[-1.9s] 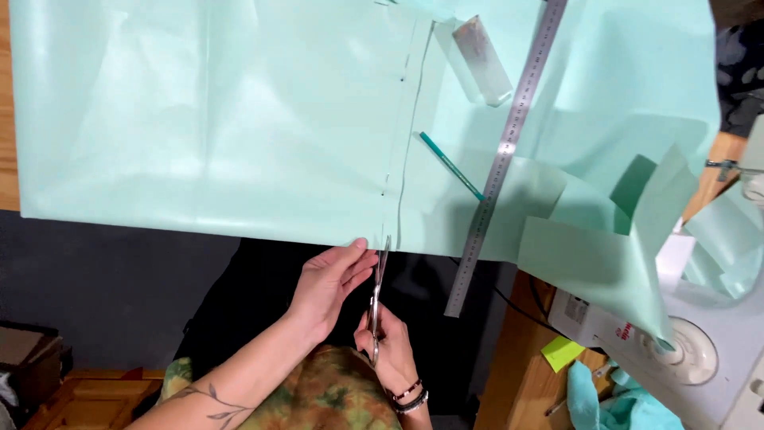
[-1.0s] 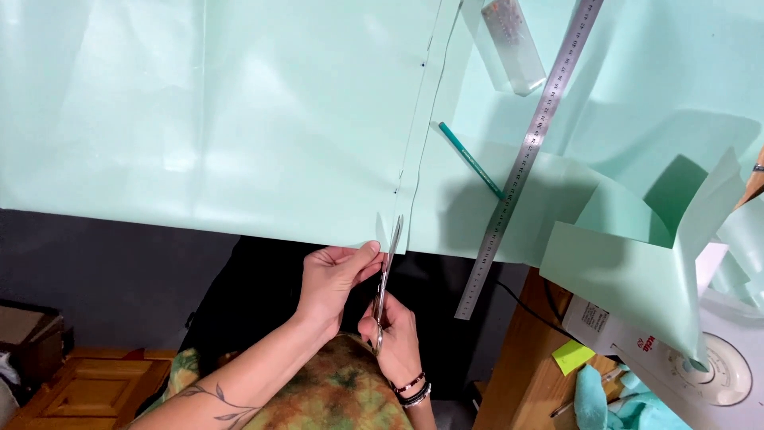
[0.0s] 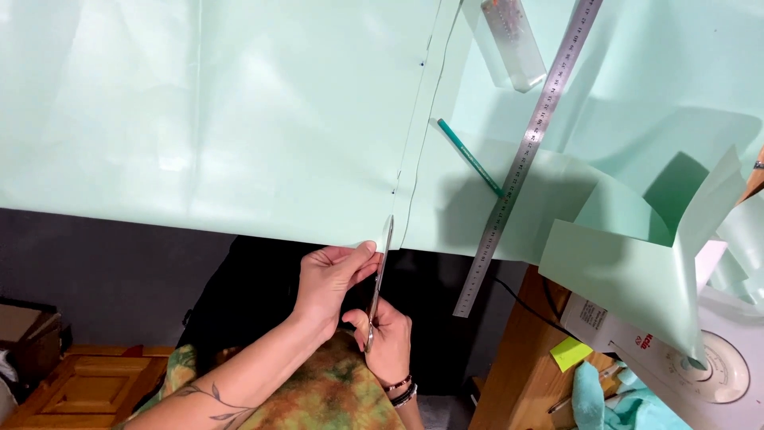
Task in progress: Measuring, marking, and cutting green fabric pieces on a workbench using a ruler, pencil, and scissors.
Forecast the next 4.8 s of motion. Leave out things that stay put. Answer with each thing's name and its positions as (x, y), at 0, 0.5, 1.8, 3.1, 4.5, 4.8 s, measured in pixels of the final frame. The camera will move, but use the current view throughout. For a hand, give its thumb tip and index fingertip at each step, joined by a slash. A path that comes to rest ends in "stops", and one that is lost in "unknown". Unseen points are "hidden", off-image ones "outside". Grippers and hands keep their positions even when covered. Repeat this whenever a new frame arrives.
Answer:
metal scissors: (378, 284) (382, 278) (383, 269) (387, 257) stops
folded mint green fabric panel: (209, 119) (207, 130) (216, 140) (219, 153) (225, 167) (220, 158)
left hand: (371, 244)/(373, 254) (371, 230)/(349, 261) (348, 255)/(342, 243) (339, 277)/(333, 253) (328, 298)/(324, 274) (326, 294)/(327, 276)
right hand: (346, 309)/(352, 326) (359, 315)/(359, 315) (350, 294)/(356, 308) (351, 282)/(354, 285) stops

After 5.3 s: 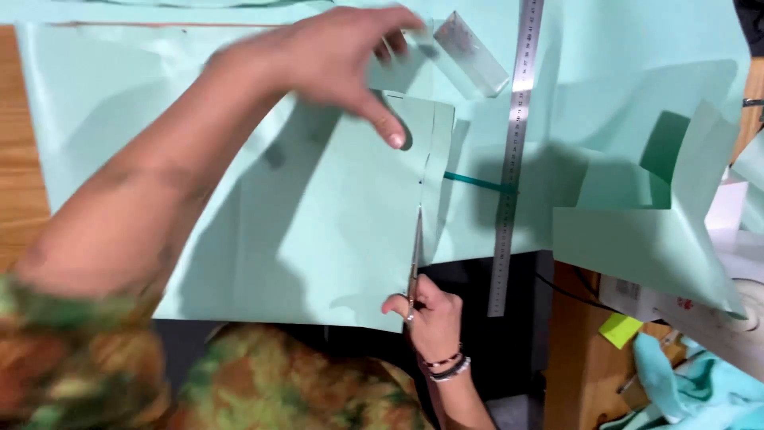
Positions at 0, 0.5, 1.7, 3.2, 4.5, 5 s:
metal scissors: (414, 270) (423, 231) (430, 201) (437, 185) (508, 136) (508, 136)
folded mint green fabric panel: (257, 215) (262, 179) (251, 189) (253, 204) (66, 171) (66, 171)
narrow mint green fabric offcut: (433, 197) (433, 197) (433, 197) (433, 197) (432, 97) outside
left hand: (397, 146)/(419, 29) (422, 128)/(398, 95) (424, 130)/(406, 63) (439, 117)/(398, 75) unknown
right hand: (385, 298)/(396, 308) (403, 263)/(409, 278) (395, 231)/(420, 253) (402, 213)/(416, 231) (428, 146)/(438, 146) outside

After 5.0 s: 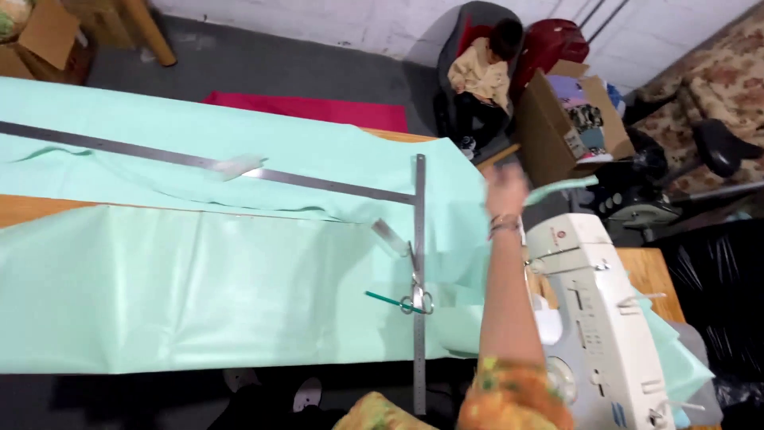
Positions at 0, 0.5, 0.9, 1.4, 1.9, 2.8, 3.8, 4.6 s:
short steel ruler: (419, 275) (414, 243) (426, 243) (424, 168) (189, 263) (213, 130) stops
long steel ruler: (167, 158) (167, 158) (167, 158) (167, 158) (167, 158) (157, 167) (167, 229) (145, 237)
right hand: (488, 176)/(502, 180) (418, 332)/(431, 327) (429, 347)/(437, 345) (356, 259)/(358, 256) (324, 229)/(323, 225) (290, 200)/(289, 189) (282, 219)/(280, 227) (413, 270)/(416, 263)

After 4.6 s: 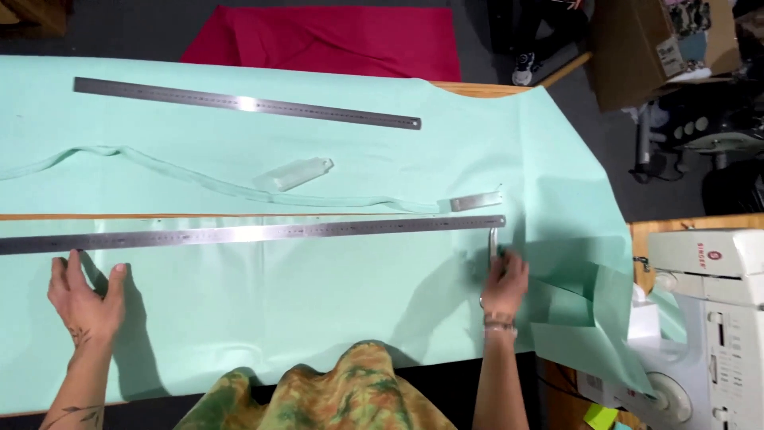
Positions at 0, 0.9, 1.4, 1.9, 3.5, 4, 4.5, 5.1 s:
long steel ruler: (203, 235) (247, 230) (247, 230) (247, 230) (174, 242) (168, 244) (234, 226) (262, 227)
teal pencil: hidden (501, 190) (529, 165) (416, 248) hidden hidden (396, 238) (394, 236)
clear plastic pin box: (475, 202) (480, 194) (404, 162) (187, 125) (167, 134) stops
left hand: (119, 269)/(74, 254) (461, 208)/(469, 193) (409, 178)/(402, 155) (202, 139)/(189, 119) (54, 269)/outside (56, 272)/outside (64, 269)/outside (71, 263)/outside
right hand: (497, 260)/(500, 252) (497, 196)/(497, 191) (489, 157)/(491, 153) (397, 240)/(398, 234) unknown

